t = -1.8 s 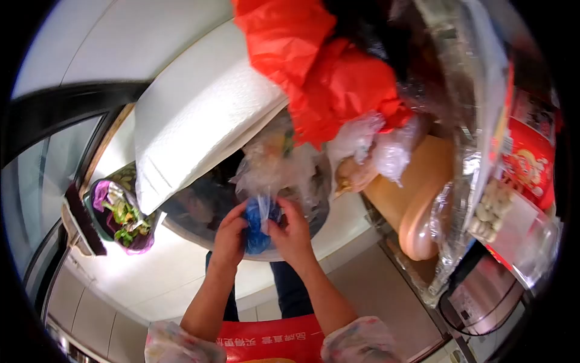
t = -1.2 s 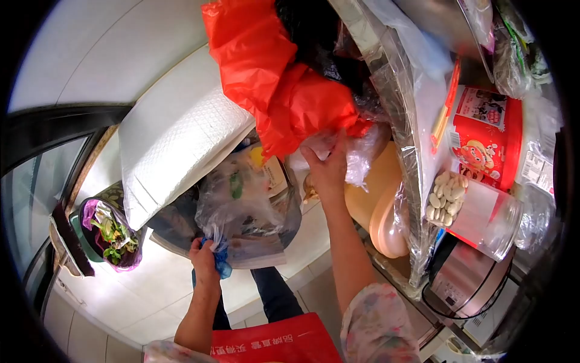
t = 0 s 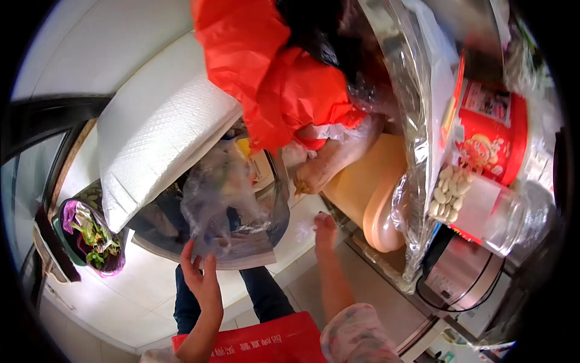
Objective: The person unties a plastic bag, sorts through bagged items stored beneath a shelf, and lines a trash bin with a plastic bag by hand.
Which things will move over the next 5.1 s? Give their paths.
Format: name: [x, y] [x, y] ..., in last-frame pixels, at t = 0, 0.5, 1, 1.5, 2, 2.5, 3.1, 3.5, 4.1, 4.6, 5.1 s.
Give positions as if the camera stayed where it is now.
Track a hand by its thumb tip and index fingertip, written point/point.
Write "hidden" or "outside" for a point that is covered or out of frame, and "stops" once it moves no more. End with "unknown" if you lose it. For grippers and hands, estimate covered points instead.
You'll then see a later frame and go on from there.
black plastic bag: [319, 32] [319, 32] [319, 32] [319, 32] [319, 32] [316, 25] [317, 35] [223, 196] [173, 270] [166, 339] [195, 316]
small translucent white plastic bag: [306, 231] [282, 223] [255, 213] [241, 193] [241, 193] [241, 193] [241, 193] hidden hidden hidden hidden
large clear plastic storage bag: [217, 213] [228, 206] [219, 213] [226, 206] [228, 200] [210, 196] [197, 198] [209, 313] stops
left hand: [209, 258]/[192, 243] [206, 253]/[191, 233] [238, 264]/[236, 264] [240, 251]/[231, 242] [237, 245]/[228, 238] [228, 246]/[224, 237] [224, 247]/[221, 238] [227, 245]/[228, 232] [145, 291]/[140, 272] [175, 347]/[121, 330] [169, 345]/[173, 319]
right hand: [316, 219]/[318, 214] [289, 184]/[292, 181] [262, 238]/[263, 225] [351, 124]/[363, 114] [364, 134]/[371, 118] [358, 101]/[370, 89] [351, 100]/[362, 81] [258, 283]/[259, 262] [335, 265]/[329, 266] [324, 342]/[298, 332] [353, 307]/[289, 270]

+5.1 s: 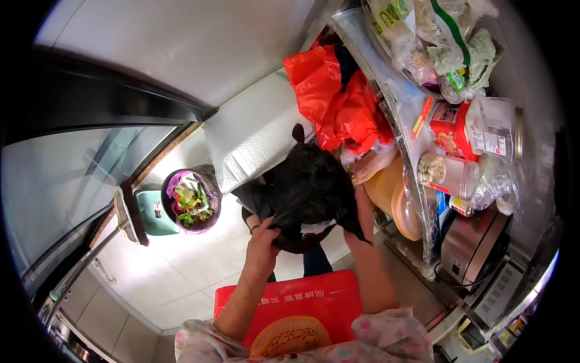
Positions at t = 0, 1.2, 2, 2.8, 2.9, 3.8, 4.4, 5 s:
black plastic bag: [304, 195] [273, 212] [240, 242] [202, 292] [203, 309] [251, 260] [275, 247] [301, 191]
left hand: [274, 229]/[280, 216] [238, 246]/[253, 232] [206, 283]/[210, 279] [191, 340]/[188, 319] [189, 361]/[185, 344] [178, 291]/[179, 284] [177, 266]/[181, 268] [193, 205]/[196, 210]
right hand: [363, 181]/[343, 174] [278, 273]/[281, 268] [248, 306]/[247, 301] [254, 263]/[262, 232] [230, 251]/[239, 212] [335, 239]/[341, 232] [376, 258]/[374, 242] [406, 185]/[402, 174]

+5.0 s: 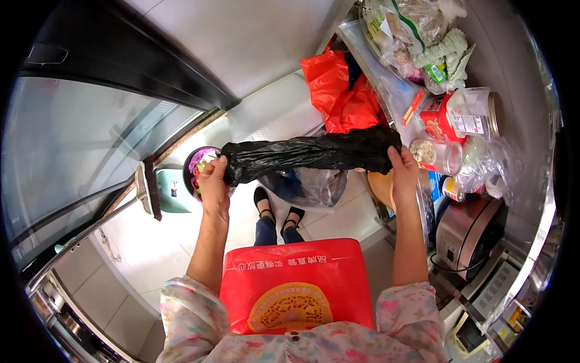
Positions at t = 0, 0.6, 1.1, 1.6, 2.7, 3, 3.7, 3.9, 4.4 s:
black plastic bag: [308, 154] [316, 183] [338, 186] [338, 183] [271, 215] [260, 228] [235, 228] [234, 233] [232, 255]
left hand: [222, 156]/[224, 161] [231, 180]/[216, 174] [325, 209]/[325, 209] [327, 215]/[322, 210] [236, 239]/[239, 211] [218, 273]/[215, 255] [210, 253]/[208, 251] [189, 257]/[192, 252] [181, 262]/[185, 257]
right hand: [391, 149]/[388, 142] [367, 197]/[370, 190] [340, 214]/[346, 216] [334, 219]/[337, 217] [325, 203]/[318, 206] [298, 206]/[292, 186] [258, 241]/[263, 219] [292, 226]/[288, 210] [296, 212]/[301, 212]

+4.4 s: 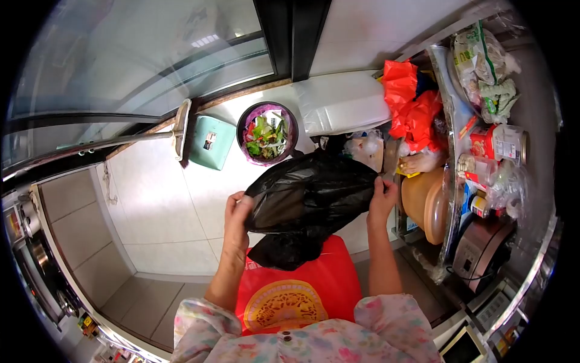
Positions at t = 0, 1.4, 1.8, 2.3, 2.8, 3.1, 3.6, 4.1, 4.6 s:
black plastic bag: [308, 204] [304, 159] [352, 194] [303, 181] [298, 167] [297, 152] [300, 145] [299, 145] [300, 164]
left hand: [246, 197]/[248, 195] [289, 211]/[283, 184] [256, 181]/[251, 176] [258, 117]/[258, 109] [259, 114]/[259, 112] [267, 112]/[268, 108] [271, 121]/[273, 120] [272, 130]/[278, 122] [272, 121]/[276, 120]
right hand: [377, 178]/[379, 180] [348, 186]/[341, 166] [383, 209]/[391, 181] [272, 170]/[278, 174] [273, 165]/[273, 169] [278, 158]/[279, 161] [282, 132]/[282, 137] [282, 135]/[286, 135] [282, 180]/[291, 179]

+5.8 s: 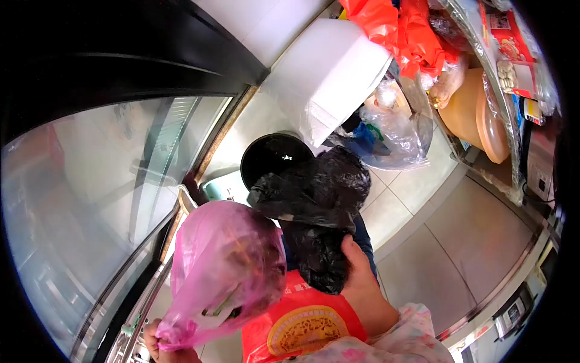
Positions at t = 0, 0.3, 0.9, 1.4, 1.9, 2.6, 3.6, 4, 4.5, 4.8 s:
black plastic bag: [315, 204] [295, 179] [257, 165] [265, 159] [275, 160] [269, 169] [263, 163] [266, 188] [264, 173] [247, 176]
pink bag of vegetable scraps: [227, 268] [226, 284] [265, 254] [292, 198] [294, 215] [308, 210] [295, 201] [300, 205] [288, 213] [281, 194]
left hand: [169, 335]/[163, 327] [168, 358]/[146, 354] [178, 329]/[182, 328] [264, 235]/[270, 231] [283, 267]/[292, 264] [285, 249]/[296, 245] [309, 245]/[316, 240] [317, 241]/[323, 237] [289, 242]/[294, 229] [270, 229]/[270, 219]
right hand: [344, 235]/[320, 227] [334, 205]/[314, 201] [321, 174]/[309, 175] [317, 171]/[316, 175] [315, 161]/[313, 152] [315, 173]/[309, 165] [324, 182]/[325, 166] [301, 171]/[297, 157] [273, 193]/[261, 187] [251, 155]/[249, 142]

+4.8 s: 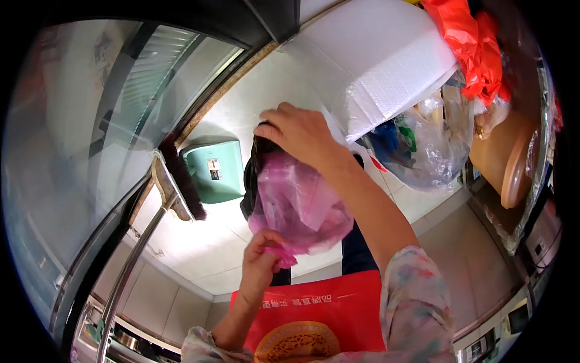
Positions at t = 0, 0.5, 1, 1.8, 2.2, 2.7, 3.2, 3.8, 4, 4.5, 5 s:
black plastic bag: [255, 172] [240, 147] [222, 168] [351, 166] [313, 145] [316, 150] [312, 165] [329, 176] [329, 181] [323, 194] [329, 200]
pink bag of vegetable scraps: [299, 204] [286, 197] [278, 202] [282, 205] [284, 195] [278, 194] [275, 202] [277, 197] [285, 196] stops
left hand: [276, 251]/[279, 239] [246, 231]/[245, 223] [243, 238]/[244, 234] [241, 229]/[240, 233] [245, 226]/[243, 232] [239, 231]/[236, 239] [236, 234]/[233, 242] [236, 231]/[237, 238] [247, 228]/[249, 232] [244, 231]/[244, 237] [256, 232]/[254, 229]
right hand: [267, 141]/[266, 120] [334, 186]/[338, 171] [320, 158]/[317, 155] [364, 162]/[366, 157] [323, 182]/[332, 174] [344, 180]/[341, 178] [336, 188]/[337, 179] [348, 183]/[347, 179] [334, 191]/[347, 178] [322, 220]/[328, 216] [341, 236]/[356, 212]

